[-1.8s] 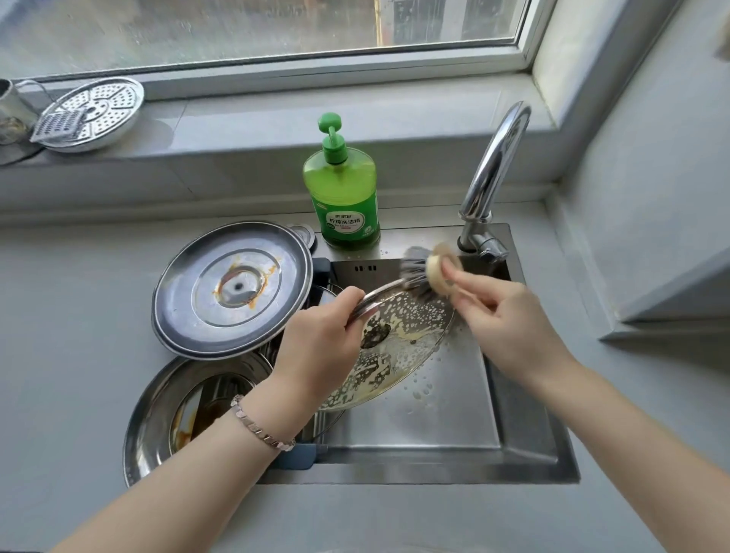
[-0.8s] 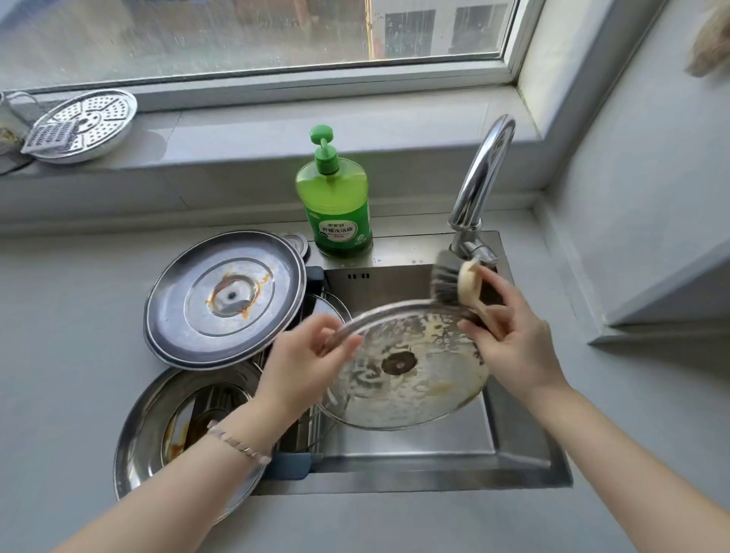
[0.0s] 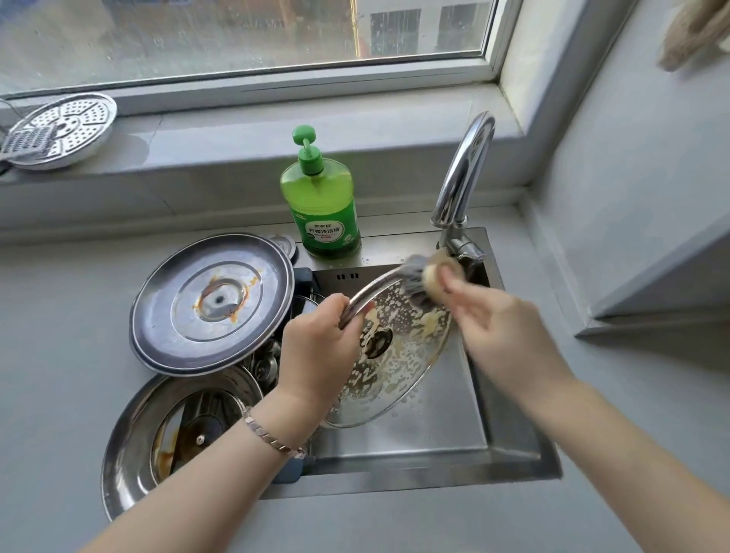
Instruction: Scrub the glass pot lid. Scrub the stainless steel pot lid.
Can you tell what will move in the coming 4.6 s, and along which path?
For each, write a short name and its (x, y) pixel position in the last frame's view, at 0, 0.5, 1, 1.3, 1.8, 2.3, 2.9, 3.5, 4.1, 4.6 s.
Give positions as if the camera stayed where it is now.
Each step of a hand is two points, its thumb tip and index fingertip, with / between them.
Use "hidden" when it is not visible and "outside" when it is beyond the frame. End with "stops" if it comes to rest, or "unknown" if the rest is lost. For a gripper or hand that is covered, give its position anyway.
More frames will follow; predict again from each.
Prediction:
glass pot lid: (380, 344) (376, 341) (330, 280) (387, 304) (420, 344) (421, 360) (414, 365) stops
long-handled dish brush: (433, 279) (432, 266) (420, 341) (485, 347) (486, 343) (481, 338) (365, 250) (325, 187) (341, 215) (349, 287)
left hand: (357, 312)/(347, 329) (342, 303)/(341, 313) (259, 275)/(271, 286) (337, 288)/(346, 290) (390, 339)/(394, 335) (399, 373)/(391, 371) (269, 167)/(280, 148) (323, 129)/(326, 142) (269, 159)/(258, 143) (211, 338)/(214, 352)
right hand: (446, 295)/(430, 259) (436, 272)/(433, 248) (428, 359)/(425, 336) (490, 360)/(482, 338) (494, 353)/(484, 336) (490, 347)/(480, 329) (369, 261)/(361, 263) (332, 202)/(322, 199) (350, 226)/(339, 224) (357, 297)/(345, 294)

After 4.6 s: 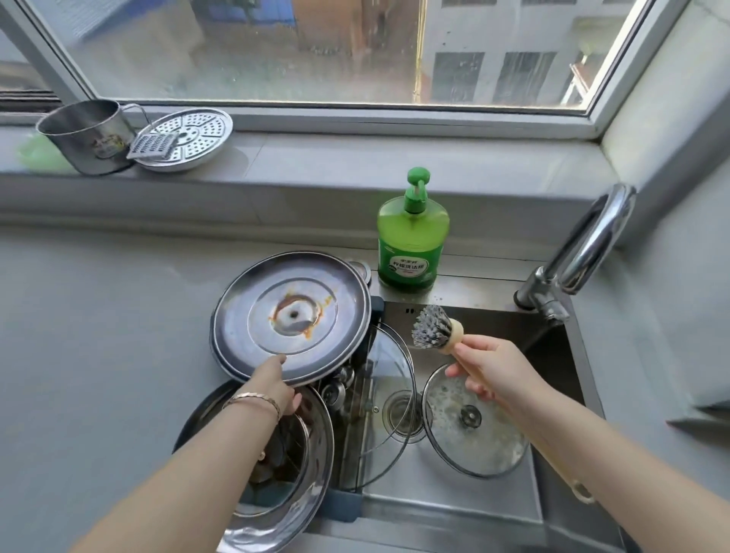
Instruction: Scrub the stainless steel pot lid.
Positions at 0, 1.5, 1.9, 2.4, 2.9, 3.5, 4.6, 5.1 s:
long-handled dish brush: (445, 333) (486, 391) (492, 380) (465, 445) (498, 378) (525, 380) (483, 424) (446, 470)
large stainless steel pot lid: (292, 317) (457, 410) (477, 405) (472, 398) (492, 453) (481, 432) (438, 370) (433, 360)
left hand: (289, 356)/(286, 369) (378, 367)/(388, 371) (400, 358)/(411, 368) (392, 356)/(395, 362) (410, 398)/(420, 401) (404, 389)/(413, 386) (366, 382)/(365, 375) (367, 372)/(366, 366)
right hand: (451, 344)/(440, 340) (503, 403)/(479, 381) (510, 391)/(483, 363) (496, 470)/(457, 442) (515, 389)/(492, 369) (542, 395)/(519, 369) (507, 443)/(480, 416) (477, 509)/(442, 483)

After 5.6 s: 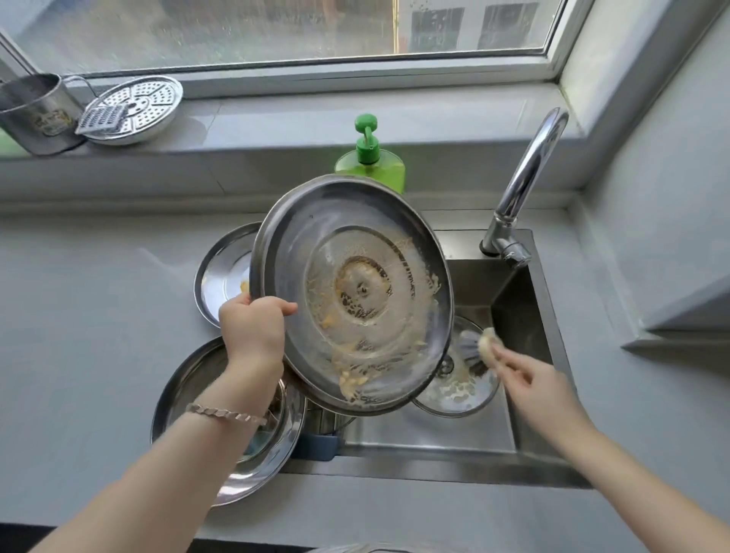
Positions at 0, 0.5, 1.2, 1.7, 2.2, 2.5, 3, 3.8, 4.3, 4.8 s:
long-handled dish brush: (486, 348) (504, 326) (410, 338) (375, 368) (362, 396) (391, 389) (447, 363) (441, 380) (508, 326) (505, 336)
large stainless steel pot lid: (355, 293) (370, 304) (376, 304) (388, 320) (394, 309) (383, 304) (367, 294) (378, 311) (375, 332) (379, 305)
left hand: (293, 307)/(285, 294) (293, 265)/(301, 274) (307, 300)/(319, 303) (320, 311)/(337, 318) (316, 306)/(321, 320) (312, 302)/(315, 314) (305, 299)/(307, 309) (311, 305)/(309, 315) (305, 308)/(303, 313) (297, 263)/(313, 268)
right hand: (493, 360)/(486, 340) (460, 346)/(469, 351) (409, 347)/(409, 300) (367, 389)/(361, 341) (350, 426)/(342, 362) (379, 412)/(375, 359) (438, 381)/(435, 338) (442, 407)/(431, 373) (483, 336)/(499, 326) (462, 345)/(479, 352)

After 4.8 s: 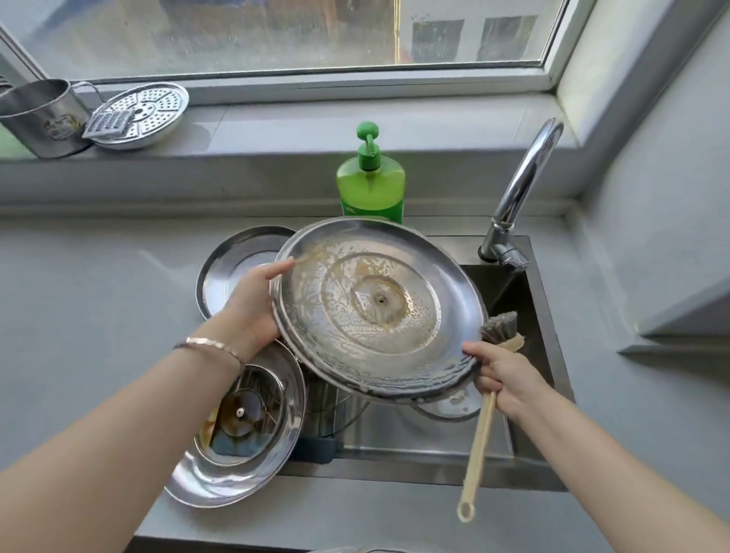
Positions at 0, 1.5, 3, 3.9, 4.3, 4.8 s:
long-handled dish brush: (502, 339) (435, 353) (446, 354) (430, 368) (439, 370) (451, 350)
large stainless steel pot lid: (379, 308) (370, 315) (355, 298) (348, 295) (364, 299) (377, 328)
left hand: (299, 265)/(315, 270) (308, 316)/(311, 332) (297, 314)/(297, 330) (289, 310)/(289, 325) (305, 308)/(302, 315) (318, 314)/(318, 317)
right hand: (460, 348)/(477, 355) (414, 356)/(426, 335) (428, 367)/(438, 332) (414, 374)/(422, 341) (424, 381)/(426, 348) (445, 353)/(454, 327)

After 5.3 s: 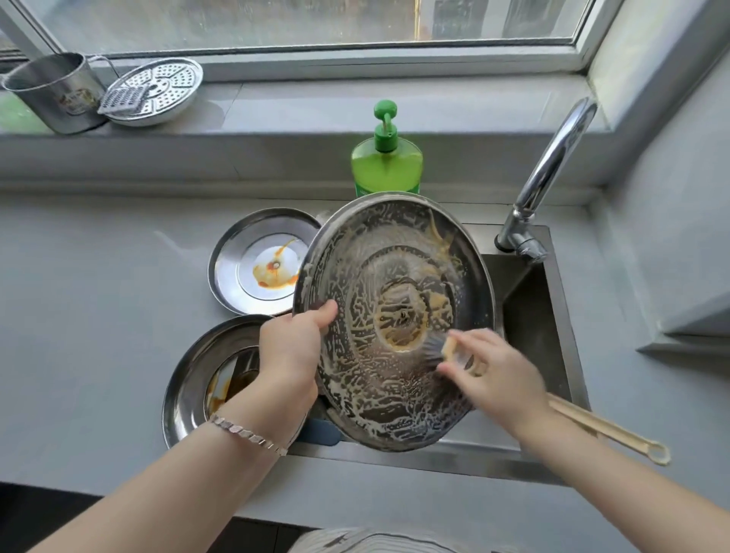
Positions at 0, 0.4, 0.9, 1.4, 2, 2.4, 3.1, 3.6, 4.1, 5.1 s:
long-handled dish brush: (449, 350) (493, 324) (468, 345) (478, 296) (485, 312) (503, 328) (526, 267) (558, 268) (462, 280) (565, 250)
large stainless steel pot lid: (396, 319) (395, 329) (402, 341) (411, 343) (406, 348) (396, 324) (431, 327) (432, 335) (423, 362) (444, 330)
left hand: (336, 303)/(335, 305) (339, 303)/(349, 308) (345, 317)/(343, 319) (356, 323)/(341, 321) (357, 326)/(338, 327) (350, 296)/(334, 309) (387, 320)/(367, 351) (365, 309)/(361, 326) (423, 298)/(411, 308) (379, 289)/(382, 286)
right hand: (439, 364)/(444, 339) (475, 328)/(487, 310) (457, 357)/(461, 325) (466, 312)/(471, 279) (474, 326)/(475, 293) (493, 323)/(500, 313) (530, 264)/(519, 271) (525, 290)/(550, 251) (420, 321)/(443, 255) (537, 252)/(550, 231)

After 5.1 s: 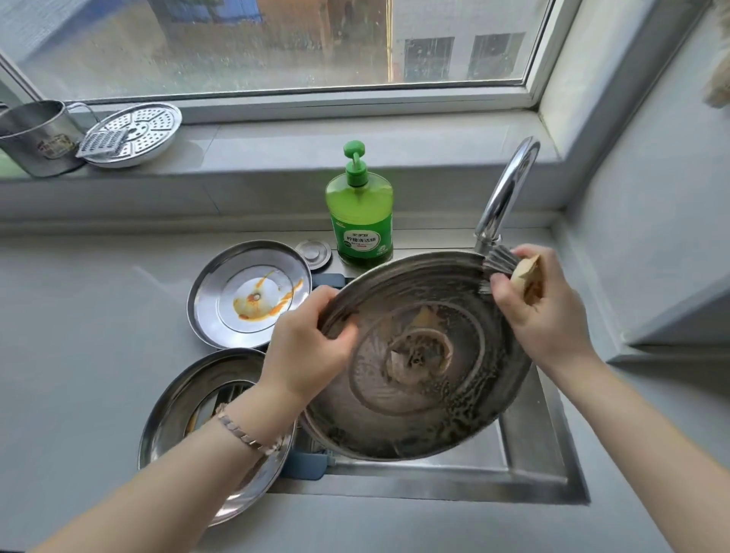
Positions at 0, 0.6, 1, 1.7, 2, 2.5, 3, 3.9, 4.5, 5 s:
long-handled dish brush: (519, 275) (544, 329) (587, 303) (444, 287) (396, 226) (366, 197) (363, 195) (365, 197) (372, 197) (370, 185)
large stainless steel pot lid: (415, 356) (409, 344) (456, 368) (359, 348) (354, 333) (359, 282) (362, 285) (370, 275) (355, 272) (364, 254)
left hand: (352, 319)/(354, 316) (365, 304)/(354, 318) (362, 279)/(353, 291) (359, 264)/(367, 255) (343, 228)/(341, 198) (315, 193)/(324, 125) (324, 195)/(346, 127) (332, 204)/(340, 213) (292, 211)/(309, 197) (328, 173)/(336, 174)
right hand: (493, 277)/(505, 258) (515, 322)/(526, 318) (519, 340)/(539, 282) (394, 333)/(414, 291) (399, 185)/(394, 234) (371, 185)/(350, 199) (361, 182)/(350, 193) (356, 157)/(340, 202) (364, 158)/(350, 202) (369, 161)/(354, 193)

